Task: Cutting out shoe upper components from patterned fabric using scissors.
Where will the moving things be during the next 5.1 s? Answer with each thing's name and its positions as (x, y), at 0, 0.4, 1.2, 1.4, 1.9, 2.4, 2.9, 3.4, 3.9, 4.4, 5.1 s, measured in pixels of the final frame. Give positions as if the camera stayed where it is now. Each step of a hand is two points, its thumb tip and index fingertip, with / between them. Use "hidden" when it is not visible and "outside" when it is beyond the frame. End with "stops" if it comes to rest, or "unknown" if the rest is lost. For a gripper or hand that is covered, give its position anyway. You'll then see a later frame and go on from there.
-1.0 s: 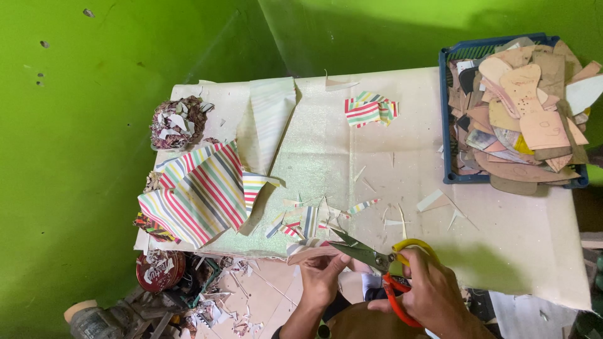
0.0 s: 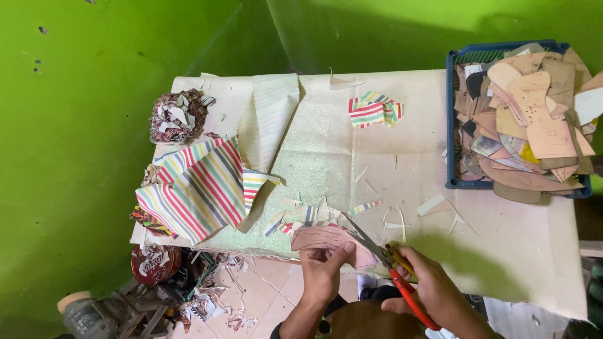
scissors with red and yellow handles: (388, 261) (384, 256) (397, 256) (395, 254) (387, 256) (388, 256) (392, 256) (400, 254) (376, 237) (346, 232) (361, 213)
curved pink cardboard template: (332, 239) (331, 242) (330, 242) (331, 241) (331, 245) (331, 244) (334, 241) (339, 243) (322, 240) (289, 238) (298, 223)
curved striped fabric cutout: hidden hidden hidden hidden hidden hidden hidden hidden hidden (292, 226) (328, 214)
left hand: (349, 245)/(343, 233) (351, 247)/(349, 240) (347, 248)/(344, 239) (347, 248)/(343, 240) (350, 250)/(348, 241) (351, 251)/(349, 245) (350, 249)/(343, 235) (353, 254)/(348, 241) (276, 237)/(292, 221) (255, 237)/(259, 231) (267, 213)/(277, 213)
right hand: (379, 308)/(388, 252) (373, 303)/(398, 243) (382, 301)/(397, 252) (385, 302)/(398, 245) (375, 296)/(405, 241) (373, 295)/(407, 244) (380, 297)/(401, 262) (388, 279)/(391, 255) (359, 261)/(364, 245) (330, 255)/(333, 240) (339, 228)/(347, 217)

